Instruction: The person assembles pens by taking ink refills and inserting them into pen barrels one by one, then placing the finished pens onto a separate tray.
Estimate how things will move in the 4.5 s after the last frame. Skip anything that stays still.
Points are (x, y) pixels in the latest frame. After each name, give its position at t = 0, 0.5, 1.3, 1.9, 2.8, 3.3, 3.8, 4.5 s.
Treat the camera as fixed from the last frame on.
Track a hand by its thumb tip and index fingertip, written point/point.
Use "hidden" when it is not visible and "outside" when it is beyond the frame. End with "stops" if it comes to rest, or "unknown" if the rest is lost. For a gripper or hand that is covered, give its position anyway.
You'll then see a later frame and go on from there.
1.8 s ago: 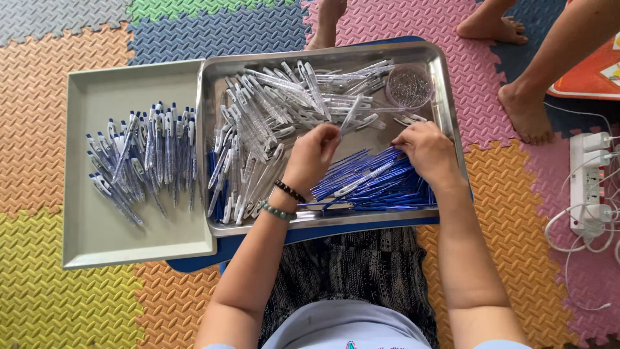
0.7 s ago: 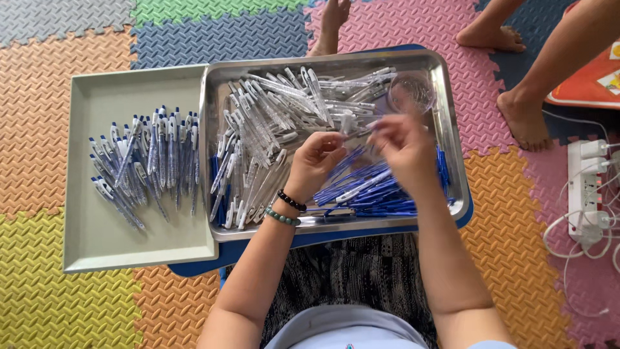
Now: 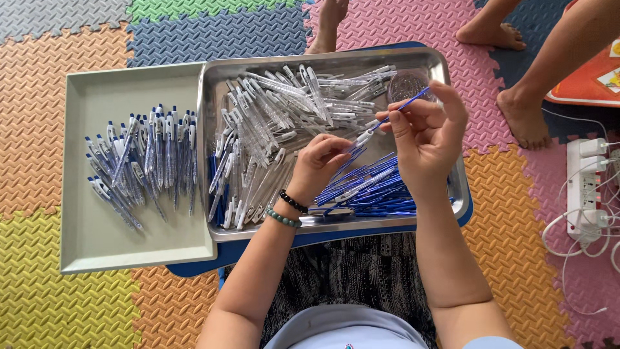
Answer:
clear pen barrel with white clip: (356, 145) (354, 142) (333, 126) (335, 165) (308, 158) (343, 126) (347, 131) (316, 117)
thin blue ink refill: (395, 111) (351, 146) (336, 136) hidden hidden hidden hidden hidden
small metal spring: hidden hidden hidden hidden hidden (398, 91) (359, 107) hidden
left hand: (350, 156)/(350, 142) (349, 155)/(350, 141) (340, 145)/(337, 125) (341, 156)/(347, 154) (305, 171)/(316, 150) (343, 145)/(343, 127) (346, 152)/(348, 133) (322, 134)/(320, 117)
right hand: (394, 114)/(437, 84) (422, 95)/(419, 96) (381, 119)/(383, 116) (410, 120)/(413, 118) (414, 97)/(420, 102) (398, 89)/(405, 76) (361, 106)/(367, 101) (350, 182)/(354, 177)

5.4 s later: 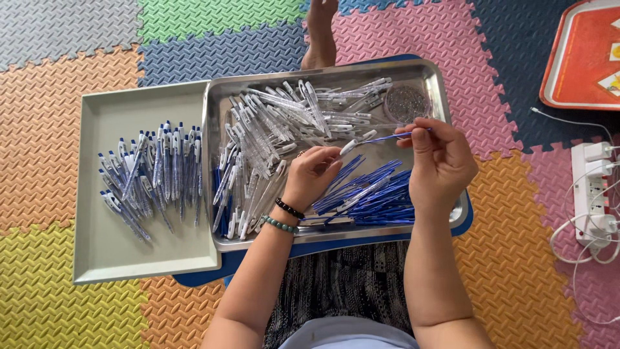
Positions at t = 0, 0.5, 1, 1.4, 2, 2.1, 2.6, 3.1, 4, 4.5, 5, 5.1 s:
clear pen barrel with white clip: (341, 153) (343, 153) (345, 158) (342, 152) (306, 134) (309, 132) (314, 137) (315, 135) (347, 159) (340, 149) (342, 153) (342, 154)
thin blue ink refill: (392, 137) (378, 137) (369, 141) (338, 157) (307, 141) (310, 140) (314, 144) (314, 143) hidden hidden hidden hidden
blue pen plunger: hidden hidden hidden hidden hidden hidden hidden (374, 189) (382, 125) (376, 126) (369, 128) (367, 128)
left hand: (340, 164)/(342, 151) (340, 166)/(343, 153) (342, 168)/(345, 155) (338, 163)/(341, 150) (313, 151)/(307, 134) (316, 147)/(311, 136) (316, 154)/(313, 135) (316, 154)/(313, 136) (339, 171)/(347, 155) (335, 163)/(341, 143) stops
right hand: (419, 129)/(420, 122) (400, 126)/(402, 118) (399, 119)/(402, 110) (349, 152)/(352, 133) (429, 145)/(434, 141) (452, 151)/(454, 150) (418, 170)/(417, 158) (372, 199)/(376, 188) (385, 119)/(391, 107) (383, 118)/(387, 108) (375, 118)/(381, 112) (372, 119)/(380, 112)

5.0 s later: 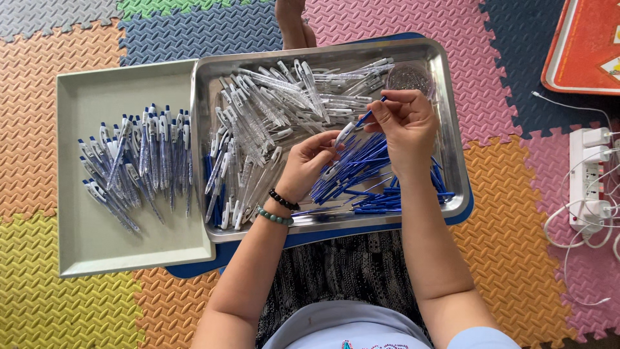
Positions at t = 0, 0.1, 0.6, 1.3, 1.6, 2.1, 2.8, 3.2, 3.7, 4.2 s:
blue pen plunger: (370, 112) (368, 113) (363, 112) (358, 108) (345, 105) (346, 105) (351, 112) stops
right hand: (377, 102)/(384, 95) (374, 102)/(383, 95) (365, 107)/(371, 97) (359, 104)/(359, 92) (346, 101)/(341, 88) (345, 104)/(345, 93) (351, 110)/(351, 110) stops

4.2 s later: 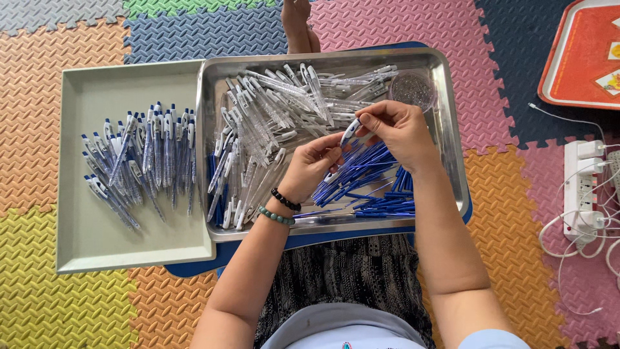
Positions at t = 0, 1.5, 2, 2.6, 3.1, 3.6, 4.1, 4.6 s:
clear pen barrel with white clip: (348, 135) (348, 136) (271, 115) hidden hidden hidden hidden hidden
clear pen barrel with white clip: hidden hidden hidden hidden (264, 164) (314, 116) (329, 119) (333, 121)
left hand: (342, 151)/(345, 134) (341, 151)/(343, 133) (274, 130)/(269, 105) (267, 156)/(265, 150) (278, 163)/(274, 159) (313, 116)/(313, 107) (333, 132)/(329, 108) (337, 134)/(336, 120)
right hand: (359, 116)/(359, 115) (360, 113)/(361, 113) (382, 116)/(382, 114) (388, 143)/(389, 139) (357, 185)/(356, 181) (426, 104)/(428, 100) (407, 96)/(411, 93) (425, 63)/(427, 71)

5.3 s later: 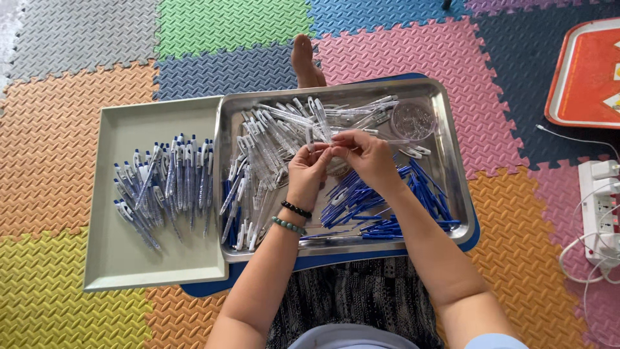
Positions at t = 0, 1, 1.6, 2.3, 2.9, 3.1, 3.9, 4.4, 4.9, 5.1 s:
clear pen barrel with white clip: (322, 152) (321, 156) (318, 151) (339, 159) (332, 158) (322, 150) (331, 152) (336, 155) (332, 154) (317, 149)
thin blue ink refill: hidden hidden hidden hidden hidden hidden (369, 112) (361, 118) (330, 162) (317, 161)
small metal spring: (330, 144) (339, 148) (367, 131) (364, 135) hidden hidden hidden hidden hidden hidden
left hand: (331, 150)/(328, 147) (341, 156)/(337, 151) (339, 157)/(337, 152) (335, 158)/(348, 152) (329, 155)/(342, 148) (316, 149)/(332, 141) (328, 156)/(332, 145) (333, 159)/(337, 148) (330, 157)/(333, 145) (312, 149)/(315, 136)
right hand: (328, 148)/(332, 141) (341, 148)/(348, 145) (364, 134)/(368, 127) (364, 133)/(371, 130) (355, 139)/(356, 133) (374, 182)/(377, 176) (370, 111)/(388, 79) (366, 116)/(384, 88) (347, 134)/(346, 128) (361, 130)/(363, 124)

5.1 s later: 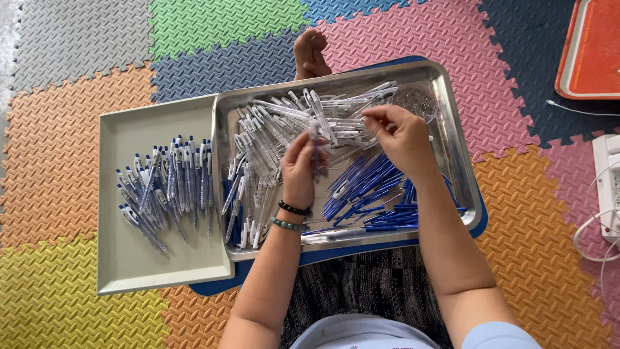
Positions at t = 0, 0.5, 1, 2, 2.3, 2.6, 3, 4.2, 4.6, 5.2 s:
clear pen barrel with white clip: (316, 143) (311, 142) (312, 140) (326, 142) (315, 143) (317, 146) (332, 143) (342, 147) stops
blue pen plunger: hidden hidden hidden (361, 128) (335, 141) (340, 136) (353, 113) (348, 115) (422, 57) (357, 108)
left hand: (311, 144)/(313, 130) (306, 141)/(306, 128) (309, 141)/(309, 128) (322, 145)/(326, 135) (323, 145)/(325, 137) (329, 146)/(330, 146) (327, 146)/(339, 139) (339, 152)/(343, 141) (337, 151)/(341, 139) (343, 156)/(342, 137)
right hand: (359, 121)/(361, 114) (382, 160)/(384, 158) (362, 192)/(368, 183) (364, 106)/(358, 102) (335, 150)/(331, 118) (337, 131)/(342, 119) (359, 101)/(364, 95) (344, 110)/(350, 98) (436, 33)/(444, 25) (359, 100)/(363, 90)

